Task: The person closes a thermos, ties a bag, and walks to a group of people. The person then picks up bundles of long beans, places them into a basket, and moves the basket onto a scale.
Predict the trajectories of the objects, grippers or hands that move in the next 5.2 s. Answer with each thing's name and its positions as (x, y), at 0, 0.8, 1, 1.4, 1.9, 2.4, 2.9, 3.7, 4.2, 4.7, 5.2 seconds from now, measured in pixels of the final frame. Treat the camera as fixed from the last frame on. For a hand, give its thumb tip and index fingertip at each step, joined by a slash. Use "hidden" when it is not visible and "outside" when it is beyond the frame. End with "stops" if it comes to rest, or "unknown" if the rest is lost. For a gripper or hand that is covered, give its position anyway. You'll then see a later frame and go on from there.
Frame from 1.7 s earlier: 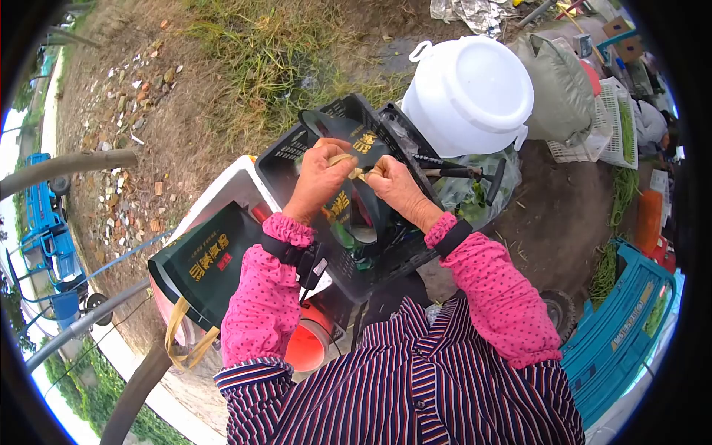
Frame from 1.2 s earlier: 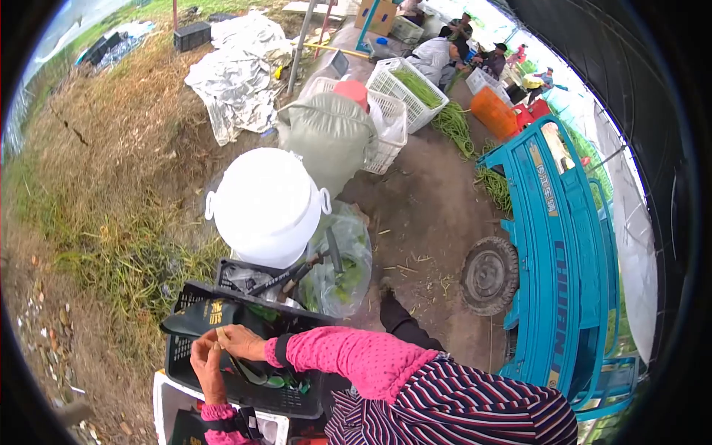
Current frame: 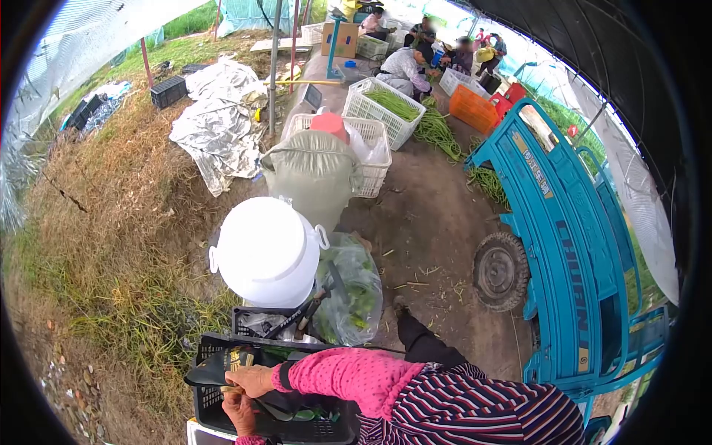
left hand: (247, 389)/(245, 388) (240, 391)/(233, 394) (243, 390)/(232, 393) (243, 389)/(234, 388) (247, 390)/(239, 384) (238, 389)/(232, 384) (239, 393)/(230, 387) (233, 394)/(230, 390) (237, 403)/(233, 405) (247, 395)/(249, 400) (247, 397)/(250, 401)
right hand: (241, 390)/(234, 380) (244, 391)/(246, 388) (246, 392)/(247, 389) (251, 391)/(249, 387) (237, 387)/(232, 382) (233, 385)/(229, 385) (239, 390)/(233, 391) (240, 393)/(237, 391) (235, 392)/(231, 387) (244, 394)/(237, 389) (230, 382)/(225, 377)

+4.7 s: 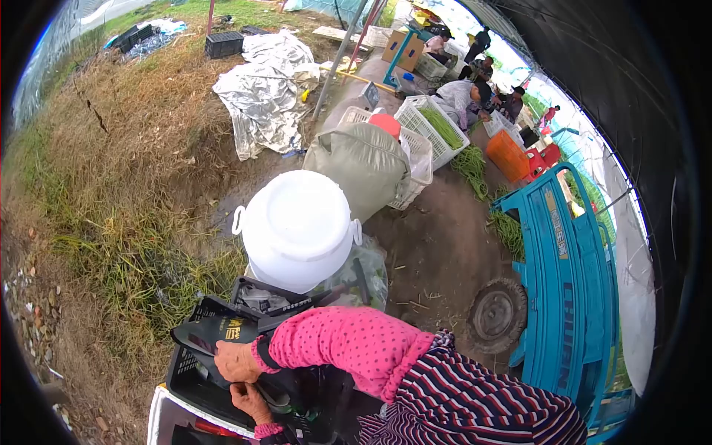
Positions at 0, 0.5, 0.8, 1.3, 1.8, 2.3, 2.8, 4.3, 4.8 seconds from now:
dark green tote bag with gold handles: (230, 348) (229, 363) (234, 364) (239, 359) (250, 357) (273, 345) (276, 355) (311, 365) hidden
left hand: (246, 377)/(245, 383) (245, 380)/(247, 384) (261, 405)/(260, 404) (261, 394)/(260, 387) (250, 380)/(250, 383) (258, 364)/(256, 364) (260, 381)/(251, 378) (277, 376)/(269, 377) unknown
right hand: (246, 376)/(239, 369) (235, 360)/(229, 353) (261, 349)/(259, 347) (297, 392)/(281, 389) (359, 378)/(352, 377) (424, 364)/(419, 364) (432, 358)/(426, 359) (447, 352)/(443, 355) unknown

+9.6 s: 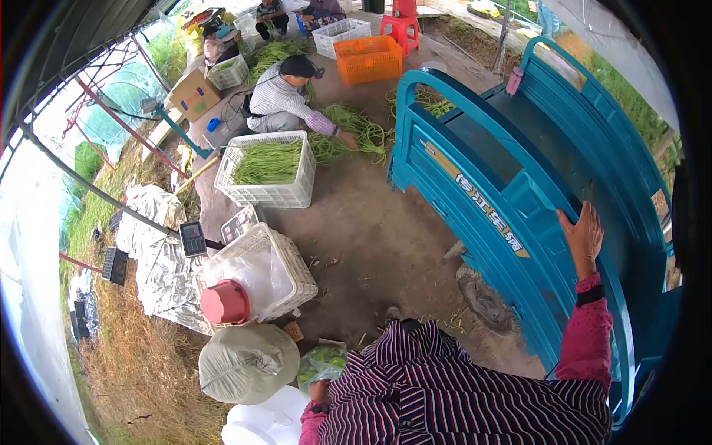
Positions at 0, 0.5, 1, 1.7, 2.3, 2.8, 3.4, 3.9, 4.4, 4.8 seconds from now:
left hand: (332, 383)/(330, 381) (324, 345)/(327, 343) (310, 310)/(312, 308) (269, 274)/(270, 275) (281, 219)/(282, 219) (296, 194)/(295, 189) (298, 147)/(299, 149) (288, 135)/(290, 139) (288, 129)/(287, 131) (288, 144)/(287, 146)
right hand: (565, 211)/(586, 203) (566, 210)/(585, 198) (562, 185)/(574, 182) (418, 78)/(435, 70) (420, 76)/(437, 66) (413, 70)/(436, 67) (408, 54)/(419, 60) (410, 76)/(420, 78) (410, 71)/(424, 81) (412, 70)/(424, 80)

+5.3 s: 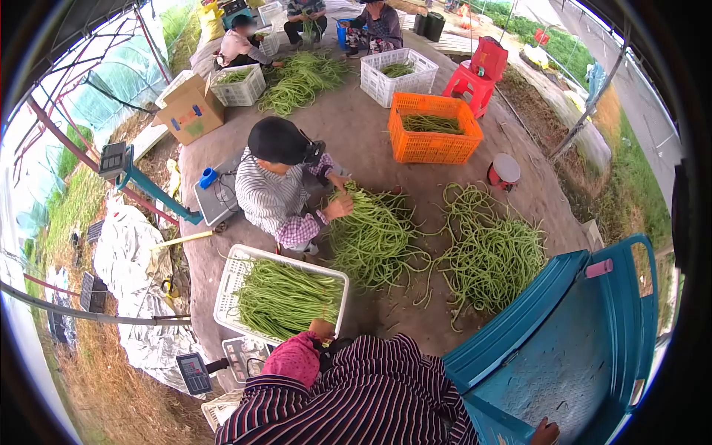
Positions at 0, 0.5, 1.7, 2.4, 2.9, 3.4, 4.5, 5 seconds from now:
left hand: (332, 339)/(327, 337) (327, 335)/(326, 336) (329, 332)/(329, 333) (331, 333)/(332, 333) (349, 320)/(349, 322) (369, 303)/(371, 306) (435, 231)/(434, 232) (424, 107)/(423, 110)
right hand: (546, 418)/(544, 431) (546, 419)/(545, 431) (548, 419)/(547, 429) (548, 418)/(545, 429) (546, 419)/(545, 428) (511, 347)/(513, 350) (536, 252)/(535, 257) (522, 162)/(521, 167)

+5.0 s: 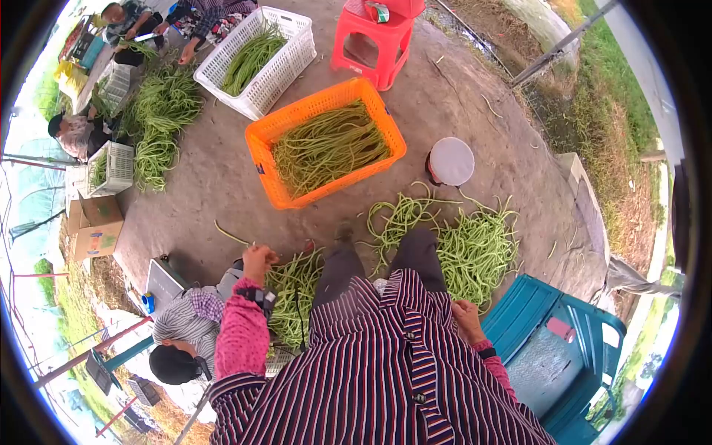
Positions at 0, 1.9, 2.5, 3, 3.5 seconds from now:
left hand: (268, 250)/(270, 251) (446, 209)/(436, 212) (453, 141)/(449, 142) (423, 207)/(423, 208) (415, 214)/(412, 215)
right hand: (451, 305)/(449, 308) (444, 54)/(448, 59) (434, 26)/(439, 29) (435, 49)/(439, 53) (427, 59)/(428, 61)

